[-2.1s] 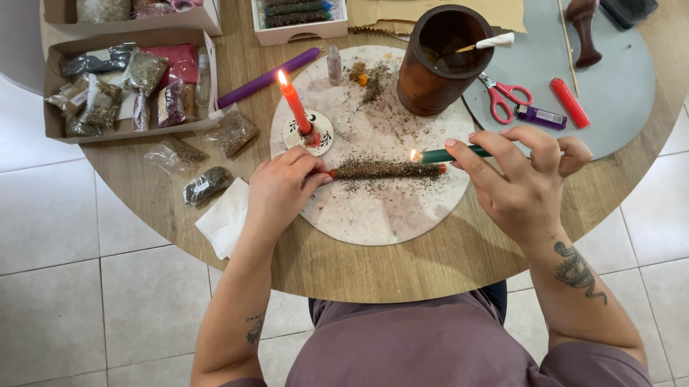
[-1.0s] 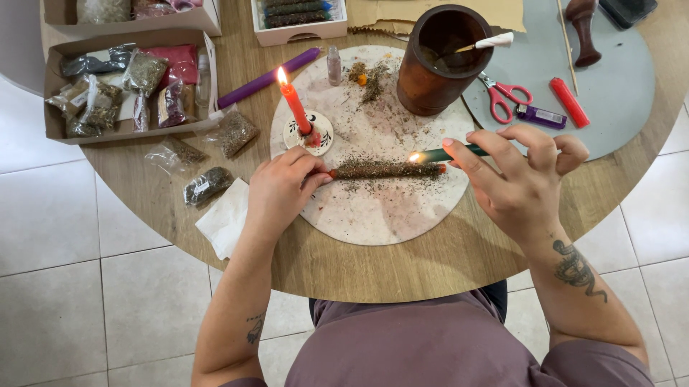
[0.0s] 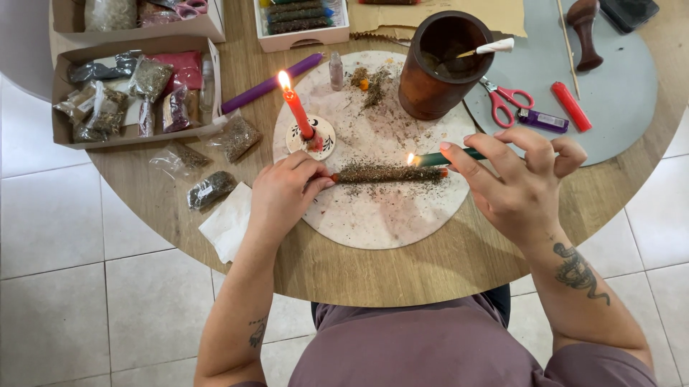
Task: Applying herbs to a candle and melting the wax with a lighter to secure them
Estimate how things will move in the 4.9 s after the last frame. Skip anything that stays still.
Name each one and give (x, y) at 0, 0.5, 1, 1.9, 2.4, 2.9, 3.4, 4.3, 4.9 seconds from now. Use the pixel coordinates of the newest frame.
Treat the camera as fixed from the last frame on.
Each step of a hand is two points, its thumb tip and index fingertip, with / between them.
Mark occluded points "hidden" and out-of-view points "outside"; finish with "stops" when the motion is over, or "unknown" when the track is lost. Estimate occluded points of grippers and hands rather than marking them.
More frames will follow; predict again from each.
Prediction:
right hand: (468, 142)/(446, 149) (468, 142)/(443, 148) (463, 142)/(441, 150) (469, 142)/(445, 151) (468, 144)/(447, 154) (456, 143)/(441, 148) (454, 143)/(438, 147) (447, 144)/(435, 148) (442, 147)/(435, 147)

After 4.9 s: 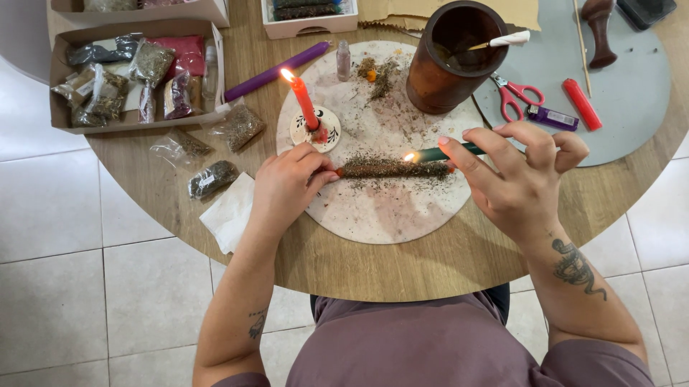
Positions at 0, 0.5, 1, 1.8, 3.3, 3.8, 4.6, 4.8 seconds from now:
green taper candle: (456, 151) (454, 150) (452, 149) (450, 148) (444, 148) (441, 148) stops
right hand: (452, 141)/(444, 142) (449, 138)/(442, 141) (443, 139)/(440, 141) (439, 138)/(438, 140) (451, 131)/(432, 140) (450, 134)/(428, 140) stops

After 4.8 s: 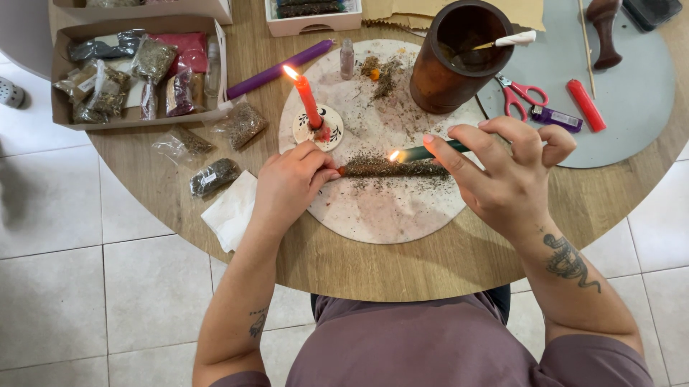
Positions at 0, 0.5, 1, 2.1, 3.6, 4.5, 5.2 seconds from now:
green taper candle: (442, 148) (441, 147) (440, 146) (435, 147) (434, 146) (429, 145) (427, 146)
right hand: (452, 132)/(428, 140) (453, 130)/(425, 138) (452, 129)/(424, 137) (441, 132)/(421, 138) (446, 129)/(419, 135) (441, 128)/(416, 135) (444, 129)/(414, 136)

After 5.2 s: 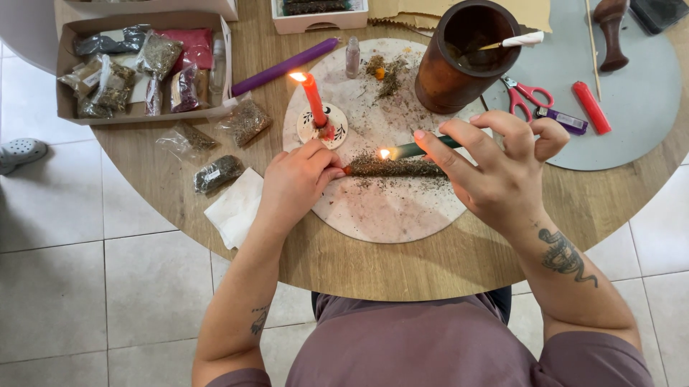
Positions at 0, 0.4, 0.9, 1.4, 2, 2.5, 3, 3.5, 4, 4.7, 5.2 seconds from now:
green taper candle: (434, 145) (434, 145) (432, 144) (432, 143) (429, 144) (430, 144) (425, 143) (424, 143) stops
right hand: (451, 128)/(421, 135) (453, 128)/(419, 134) (455, 125)/(421, 135) (444, 126)/(417, 135) (434, 129)/(415, 136) (425, 135)/(414, 137) (422, 129)/(412, 136) (440, 126)/(409, 137) (419, 132)/(408, 138) (440, 126)/(407, 136) (435, 125)/(404, 135)

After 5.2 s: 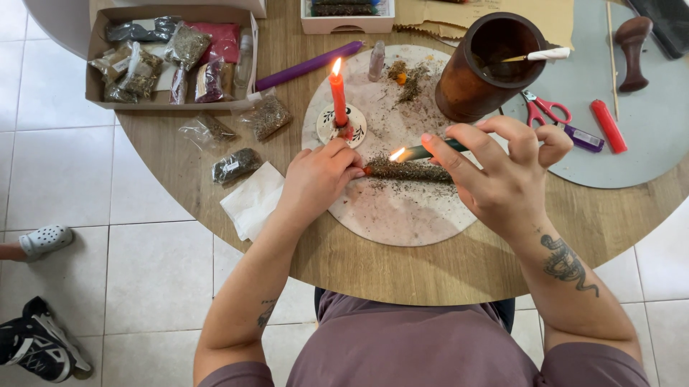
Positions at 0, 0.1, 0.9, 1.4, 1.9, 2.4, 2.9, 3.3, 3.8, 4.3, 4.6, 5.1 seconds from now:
green taper candle: (442, 147) (442, 147) (441, 147) (437, 147) (434, 147) (432, 147) (429, 147) (429, 147) (427, 146) (428, 145) (431, 146) (433, 147)
right hand: (459, 131)/(429, 138) (460, 131)/(426, 139) (461, 131)/(426, 139) (453, 131)/(422, 139) (451, 132)/(419, 138) (447, 131)/(417, 137) (432, 134)/(415, 137) (451, 134)/(412, 138) (448, 130)/(416, 136) (439, 128)/(414, 136) (462, 130)/(419, 137) (454, 129)/(421, 138)

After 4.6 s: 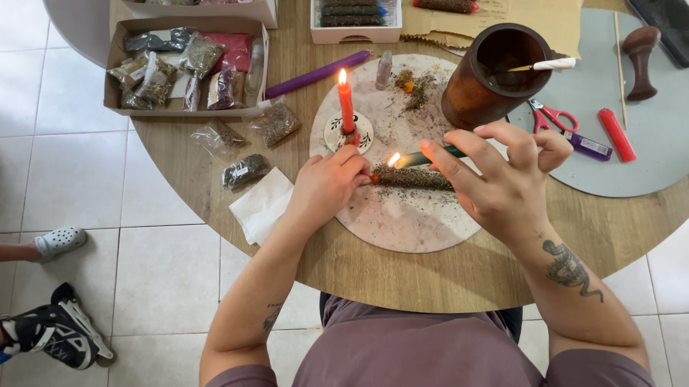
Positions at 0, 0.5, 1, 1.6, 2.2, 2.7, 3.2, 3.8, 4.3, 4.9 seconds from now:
green taper candle: (438, 154) (440, 155) (450, 155) (455, 155) (453, 155) (471, 157) (498, 163) (524, 166) (537, 166) (554, 167)
right hand: (469, 138)/(425, 144) (461, 137)/(428, 146) (454, 138)/(439, 145) (468, 138)/(443, 145) (451, 139)/(441, 145) (492, 140)/(456, 148) (502, 148)/(486, 153) (517, 153)/(511, 154) (532, 154)/(524, 155) (538, 161)/(540, 154)

